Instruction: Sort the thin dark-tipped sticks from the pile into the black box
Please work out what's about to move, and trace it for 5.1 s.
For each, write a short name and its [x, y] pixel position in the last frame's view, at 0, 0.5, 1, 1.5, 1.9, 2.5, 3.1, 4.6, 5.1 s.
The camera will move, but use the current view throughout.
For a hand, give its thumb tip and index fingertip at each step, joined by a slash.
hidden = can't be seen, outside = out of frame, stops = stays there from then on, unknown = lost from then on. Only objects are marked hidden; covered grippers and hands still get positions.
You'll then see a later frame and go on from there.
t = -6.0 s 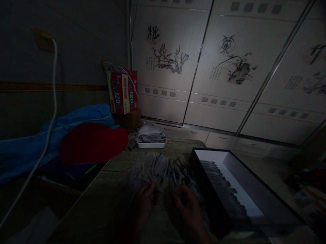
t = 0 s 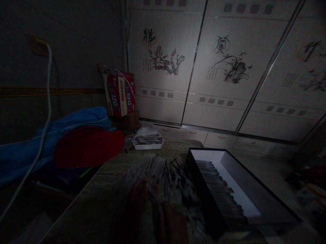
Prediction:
translucent dark-tipped pen: [154, 197] [155, 199] [154, 191] [225, 185] [228, 198] hidden hidden hidden hidden
thin dark pen refill: hidden hidden hidden [149, 185] [149, 185] [149, 187] [147, 186] [150, 189] [157, 195]
left hand: [148, 184]/[151, 185] [149, 182]/[154, 189] [147, 180]/[151, 179] [143, 182]/[145, 179] [144, 183]/[145, 180] [142, 183]/[143, 181] [141, 184]/[143, 181] unknown
right hand: [160, 210]/[158, 213] [160, 211]/[157, 211] [162, 200]/[158, 214] [235, 191]/[229, 189] [246, 214]/[249, 218] unknown

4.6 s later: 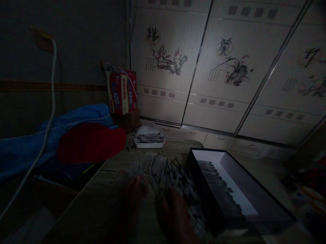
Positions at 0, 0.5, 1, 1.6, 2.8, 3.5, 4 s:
thin dark pen refill: [152, 186] [161, 192] [161, 192] [161, 192] hidden hidden hidden
translucent dark-tipped pen: hidden [145, 183] [145, 183] [154, 188] [149, 183] stops
right hand: [164, 196]/[162, 198] [177, 204]/[172, 204] [177, 202]/[173, 202] [172, 202]/[171, 192] [179, 197]/[172, 193] [178, 185]/[173, 185] [167, 172]/[167, 171]

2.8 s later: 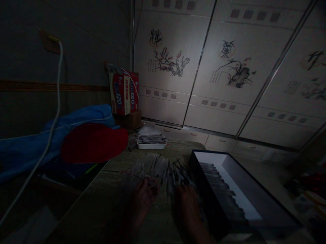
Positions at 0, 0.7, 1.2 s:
right hand: [181, 199]/[175, 195] [180, 186]/[176, 187] [169, 173]/[169, 173]

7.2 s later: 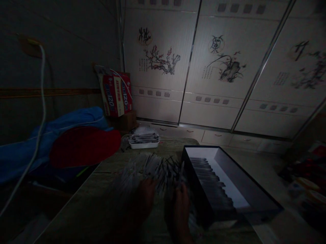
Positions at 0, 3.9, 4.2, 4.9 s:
translucent dark-tipped pen: [181, 174] [216, 183] [211, 182] hidden
left hand: [152, 191]/[159, 183] [133, 180]/[137, 181] [133, 181]/[136, 180] [122, 179]/[126, 179]
right hand: [174, 190]/[173, 185] [229, 193]/[223, 193] [221, 192]/[213, 191] [163, 208]/[163, 195]

